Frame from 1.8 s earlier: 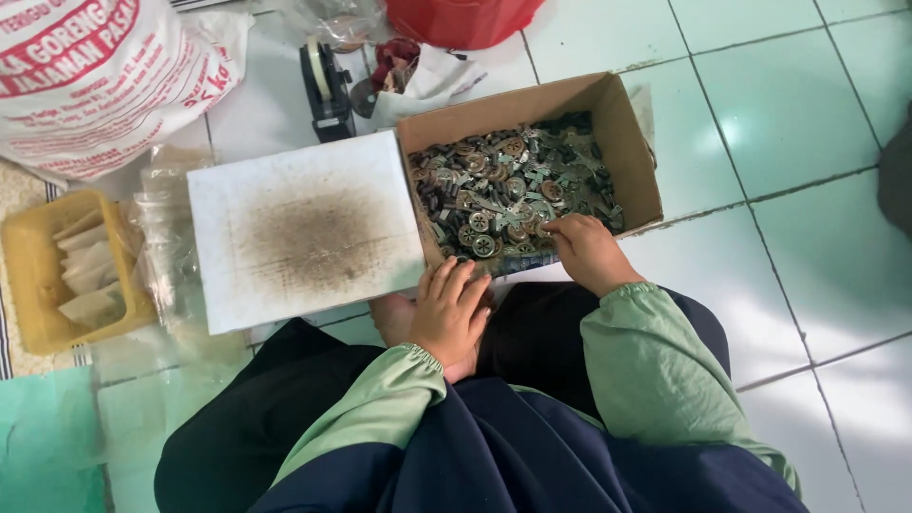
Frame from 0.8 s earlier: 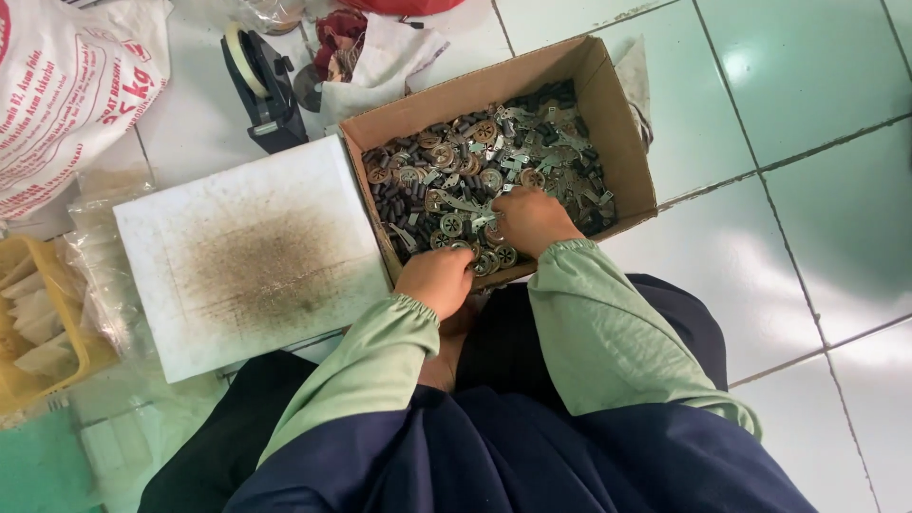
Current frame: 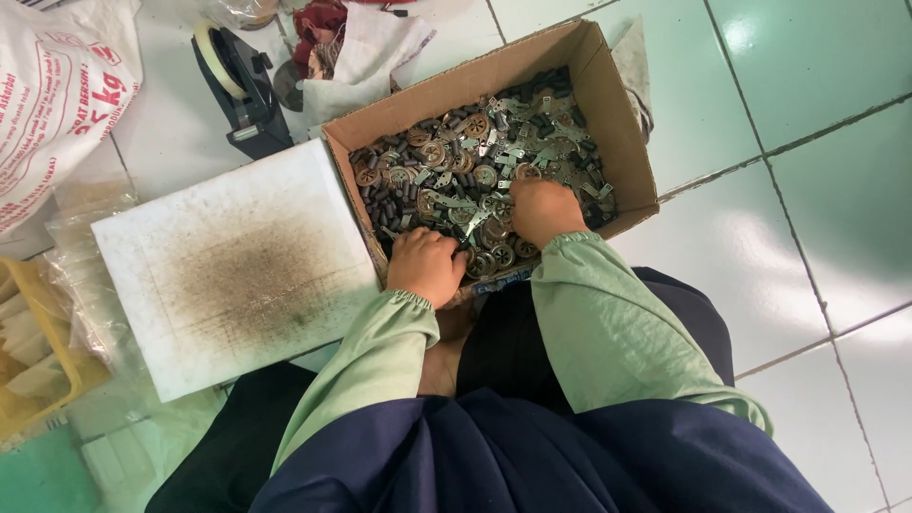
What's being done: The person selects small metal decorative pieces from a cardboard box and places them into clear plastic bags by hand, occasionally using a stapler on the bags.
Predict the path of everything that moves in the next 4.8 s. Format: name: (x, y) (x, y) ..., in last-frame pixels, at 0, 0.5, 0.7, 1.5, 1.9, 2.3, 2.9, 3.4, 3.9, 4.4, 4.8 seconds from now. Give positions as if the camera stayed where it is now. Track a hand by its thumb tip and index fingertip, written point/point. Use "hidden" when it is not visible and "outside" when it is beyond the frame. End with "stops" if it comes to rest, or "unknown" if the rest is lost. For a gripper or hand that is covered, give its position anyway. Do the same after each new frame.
flat silver metal piece: hidden (449, 239) (411, 250) (312, 268) stops
flat silver metal piece: hidden hidden hidden hidden hidden (484, 218) (463, 223) (318, 276) (324, 267) (321, 276) (321, 276)
left hand: (465, 253)/(453, 247) (439, 247)/(440, 237) (398, 262)/(399, 246) (330, 288)/(319, 260) (374, 263)/(379, 238) (461, 249)/(467, 228) (463, 252)/(465, 233) (318, 309)/(310, 284) (333, 299)/(325, 276) (414, 262)/(419, 236) (446, 232)/(456, 202)
right hand: (520, 203)/(518, 203) (467, 236)/(460, 232) (436, 247)/(426, 242) (337, 255)/(334, 251) (397, 230)/(392, 217) (496, 218)/(496, 203) (482, 223)/(481, 220) (347, 260)/(347, 260) (355, 253)/(357, 250) (451, 198)/(447, 193) (484, 204)/(486, 191)

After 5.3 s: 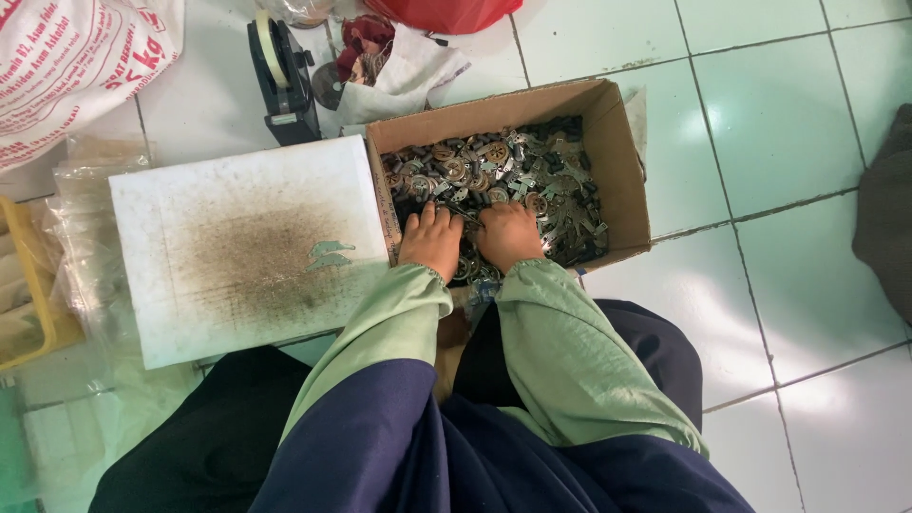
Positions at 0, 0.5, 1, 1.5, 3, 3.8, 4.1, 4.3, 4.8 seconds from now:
flat silver metal piece: hidden (474, 240) (349, 270) (340, 259) hidden hidden hidden hidden hidden
flat silver metal piece: hidden hidden hidden hidden (466, 231) (370, 272) (369, 271) (368, 276) (366, 286)
left hand: (442, 240)/(454, 222) (466, 240)/(464, 216) (330, 298)/(327, 285) (331, 290)/(328, 261) (409, 249)/(422, 225) (353, 277)/(358, 249) (362, 279)/(363, 248) (414, 269)/(418, 238) (503, 254)/(503, 235)
right hand: (479, 229)/(483, 222) (484, 252)/(480, 239) (382, 273)/(371, 262) (358, 260)/(350, 250) (478, 235)/(480, 227) (391, 254)/(387, 248) (387, 263)/(383, 251) (426, 257)/(422, 239) (573, 207)/(570, 193)

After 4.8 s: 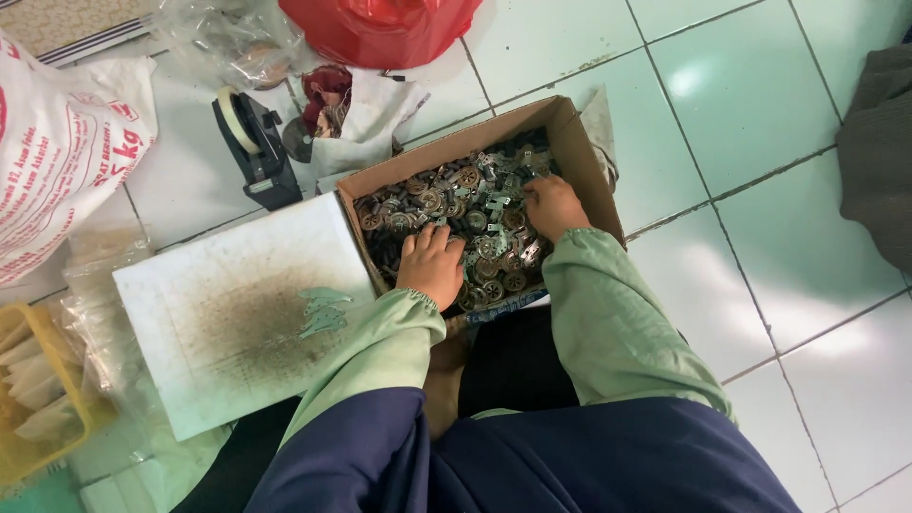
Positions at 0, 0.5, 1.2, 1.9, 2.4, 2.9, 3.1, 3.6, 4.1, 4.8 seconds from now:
flat silver metal piece: hidden hidden (469, 265) (325, 294) (308, 287) (311, 290) (311, 290) (311, 290) (311, 290) hidden
flat silver metal piece: hidden hidden hidden hidden hidden hidden hidden hidden (502, 254) (363, 277)
left hand: (459, 265)/(458, 245) (447, 283)/(446, 253) (464, 273)/(463, 264) (310, 297)/(309, 293) (311, 304)/(313, 288) (408, 299)/(410, 280) (444, 286)/(446, 272) (472, 288)/(476, 273) (491, 288)/(493, 264) (334, 315)/(329, 295)
right hand: (529, 200)/(525, 186) (506, 215)/(502, 207) (488, 263)/(487, 257) (360, 274)/(351, 268) (337, 267)/(333, 259) (436, 270)/(429, 257) (529, 238)/(521, 223) (515, 255)/(501, 243) (522, 256)/(516, 248) (381, 282)/(377, 273)

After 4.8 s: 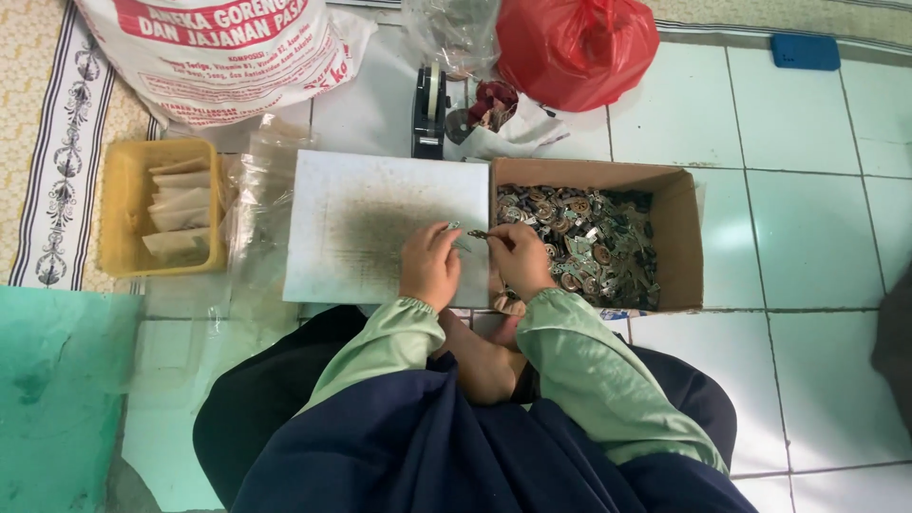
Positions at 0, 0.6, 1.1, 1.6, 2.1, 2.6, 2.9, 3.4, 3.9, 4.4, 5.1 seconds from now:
flat silver metal piece: (479, 234) (441, 231) hidden hidden hidden hidden hidden hidden hidden hidden hidden
flat silver metal piece: hidden hidden hidden hidden hidden (598, 249) (554, 267) (438, 239) (435, 231) hidden hidden
left hand: (454, 249)/(460, 231) (438, 248)/(435, 222) (526, 257)/(529, 235) (584, 273)/(581, 260) (575, 285)/(577, 267) (585, 254)/(586, 247) (541, 273)/(546, 268) (419, 256)/(427, 238) (426, 267)/(431, 240) (517, 285)/(526, 265) (558, 280)/(562, 260)
right hand: (492, 242)/(491, 235) (453, 227)/(451, 220) (545, 237)/(542, 227) (625, 253)/(626, 237) (624, 257)/(614, 250) (618, 255)/(607, 244) (568, 276)/(561, 266) (460, 243)/(447, 233) (449, 239)/(444, 230) (560, 262)/(553, 249) (617, 245)/(629, 226)

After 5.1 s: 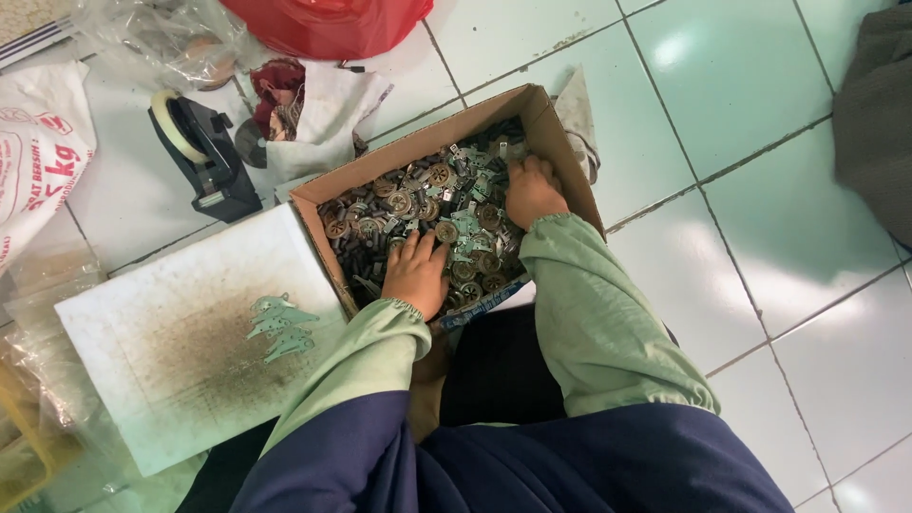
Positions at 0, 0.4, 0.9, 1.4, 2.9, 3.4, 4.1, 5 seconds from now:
flat silver metal piece: hidden hidden (478, 207) (430, 293) (293, 311) hidden hidden hidden
flat silver metal piece: hidden hidden hidden hidden hidden hidden (470, 218) (424, 296)
left hand: (444, 276)/(444, 246) (445, 284)/(449, 251) (447, 278)/(447, 254) (420, 312)/(425, 293) (315, 337)/(308, 314) (453, 264)/(452, 247) (459, 262)/(454, 244) (414, 295)/(419, 290)
right hand: (510, 189)/(516, 160) (486, 170)/(480, 147) (485, 201)/(482, 199) (442, 289)/(438, 286) (324, 320)/(320, 300) (494, 216)/(491, 202) (489, 214)/(482, 213) (439, 296)/(432, 284)

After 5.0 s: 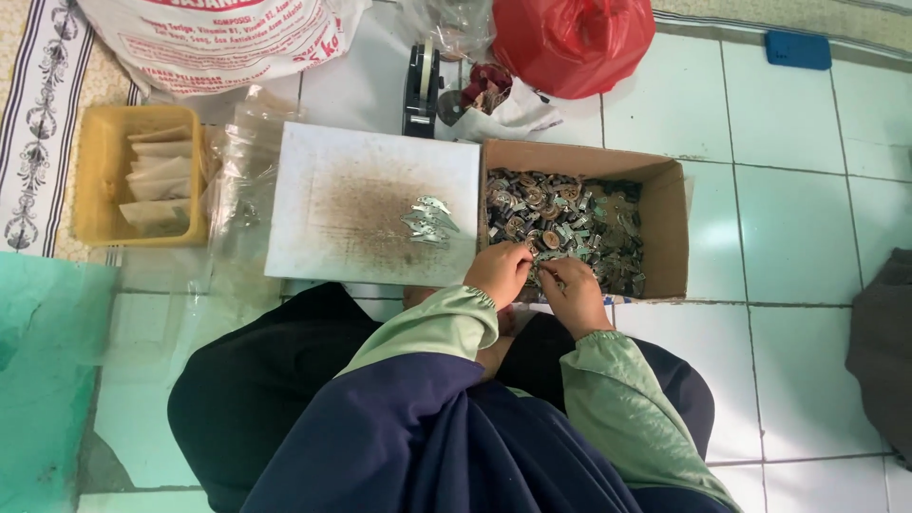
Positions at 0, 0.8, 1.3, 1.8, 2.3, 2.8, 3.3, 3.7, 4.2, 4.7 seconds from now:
flat silver metal piece: (539, 262) (416, 203) (419, 205) (434, 205) stops
flat silver metal piece: hidden hidden hidden hidden hidden (563, 253) (467, 278) (448, 253) stops
left hand: (525, 262)/(527, 262) (404, 218)/(406, 201) (406, 225)/(411, 209) (525, 247)/(531, 240) (541, 274)/(540, 266) (547, 273)/(551, 260) (447, 303)/(457, 284) (440, 280)/(439, 255) stops
right hand: (543, 272)/(541, 260) (437, 206)/(432, 200) (437, 213)/(433, 201) (565, 241)/(561, 232) (568, 264)/(565, 257) (574, 261)/(572, 260) (486, 286)/(484, 276) (461, 260)/(461, 253) (463, 263)/(468, 244) (458, 265)/(456, 253)

